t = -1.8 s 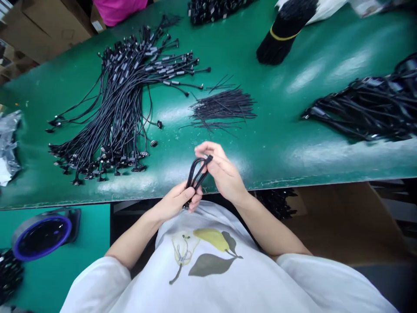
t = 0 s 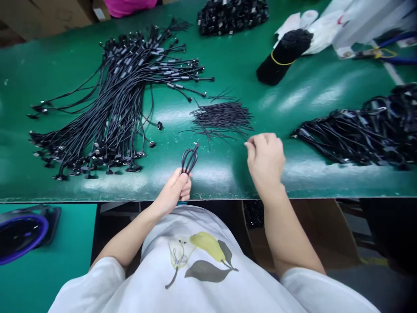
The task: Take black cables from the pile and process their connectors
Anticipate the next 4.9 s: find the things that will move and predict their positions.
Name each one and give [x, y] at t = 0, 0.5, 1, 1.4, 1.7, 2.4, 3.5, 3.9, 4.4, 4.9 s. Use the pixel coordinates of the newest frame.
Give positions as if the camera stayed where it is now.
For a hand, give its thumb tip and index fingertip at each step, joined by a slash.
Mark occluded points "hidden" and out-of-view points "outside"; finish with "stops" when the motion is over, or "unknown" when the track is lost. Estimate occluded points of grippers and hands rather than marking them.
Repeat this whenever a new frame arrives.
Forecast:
black cable with connectors: [188, 163] [184, 166] [190, 171] [195, 185] [203, 182] [181, 161] [170, 162] [188, 185] [165, 168] [163, 161]
black twist tie: [247, 139] [201, 154] hidden hidden hidden [181, 164] hidden hidden hidden hidden
left hand: [189, 174]/[192, 176] [185, 176]/[190, 164] unknown
right hand: [243, 144]/[243, 145] [205, 155]/[204, 157] [185, 195]/[180, 194] [186, 205]/[185, 199] [189, 194]/[192, 196] [183, 163]/[186, 171] [188, 165]/[186, 155] [192, 158]/[177, 156] [177, 181]/[177, 161] [168, 193]/[175, 180]

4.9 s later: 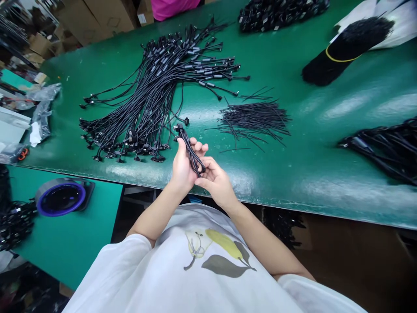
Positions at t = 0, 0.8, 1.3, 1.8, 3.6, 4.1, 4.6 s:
black cable with connectors: [191, 152] [192, 156] [196, 151] [218, 153] [238, 173] hidden hidden
left hand: [179, 137]/[193, 143] [180, 126]/[186, 125] [181, 120]/[186, 121] [212, 138]/[218, 138] [247, 164]/[247, 156] [185, 175]/[208, 169] unknown
right hand: [193, 182]/[199, 172] [191, 185]/[198, 173] [200, 173]/[207, 160] [228, 165]/[226, 153] [239, 175]/[238, 166] unknown

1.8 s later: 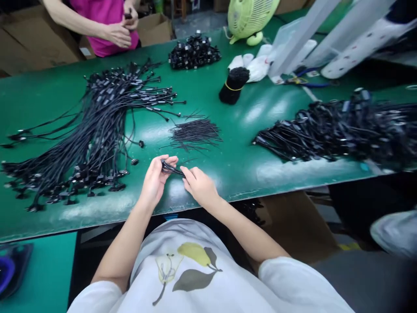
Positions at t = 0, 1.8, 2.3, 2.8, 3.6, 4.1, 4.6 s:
black cable with connectors: [173, 170] [195, 183] hidden hidden hidden hidden hidden
left hand: [163, 158]/[170, 157] [197, 174]/[199, 166] [127, 205]/[149, 194] unknown
right hand: [186, 178]/[182, 167] [196, 185]/[195, 177] unknown

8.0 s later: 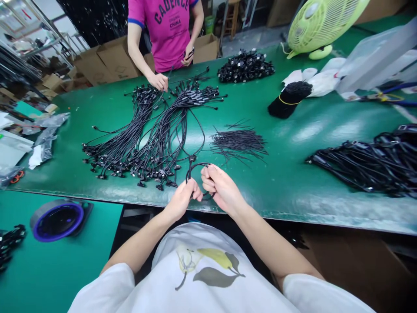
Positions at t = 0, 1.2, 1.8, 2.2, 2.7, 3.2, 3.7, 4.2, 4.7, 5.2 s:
black cable with connectors: [197, 167] [210, 195] [225, 187] [218, 180] [210, 173] [220, 172] [218, 180] [212, 184] [198, 170] [197, 180]
black twist tie: hidden hidden hidden hidden [261, 144] [210, 178] hidden hidden hidden hidden
left hand: [195, 178]/[197, 190] [212, 199]/[212, 208] [211, 196]/[206, 208] [214, 203]/[210, 211] [210, 180]/[210, 187] [218, 179]/[221, 177] [209, 191]/[208, 198] [209, 198]/[213, 199] [192, 183]/[204, 190] [195, 186]/[198, 181]
right hand: [207, 164]/[205, 175] [200, 169]/[204, 169] [212, 197]/[207, 192] [217, 203]/[219, 206] [268, 144]/[265, 145] [222, 182]/[219, 184] [208, 199]/[204, 194] [208, 197]/[211, 198] [198, 174]/[200, 183] [200, 181]/[200, 187]

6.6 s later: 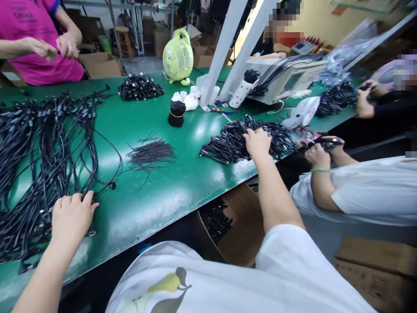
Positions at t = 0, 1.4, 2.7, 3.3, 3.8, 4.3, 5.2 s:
black cable with connectors: hidden outside [58, 178] [86, 217] [70, 198] [81, 212] [98, 219]
left hand: [97, 203]/[96, 200] outside [7, 241]/[25, 241] [25, 261]/[52, 254] outside/[12, 236] outside/[27, 278] [72, 233]/[92, 242]
right hand: [243, 134]/[247, 130] [44, 60]/[62, 68] unknown

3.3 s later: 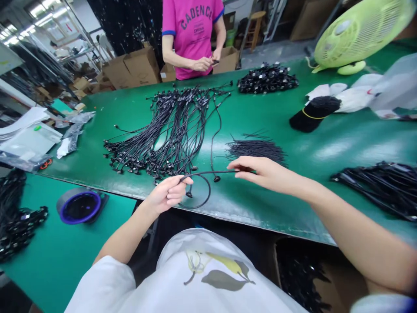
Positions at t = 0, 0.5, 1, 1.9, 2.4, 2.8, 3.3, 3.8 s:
black cable with connectors: [208, 172] [203, 155] [206, 168] [213, 179] [217, 196] [220, 204] [214, 214] [220, 207]
left hand: [180, 177]/[189, 182] [167, 164]/[174, 161] [169, 181]/[178, 186] [200, 177]/[204, 191] [220, 209]/[215, 219] [219, 200]/[226, 218] [219, 198]/[216, 215] [215, 207]/[217, 203]
right hand: [235, 174]/[229, 171] [252, 173]/[244, 168] [260, 157]/[256, 155] [215, 171]/[214, 180] [227, 174]/[213, 188] [231, 165]/[216, 179] [221, 202]/[212, 194] [228, 206]/[236, 209]

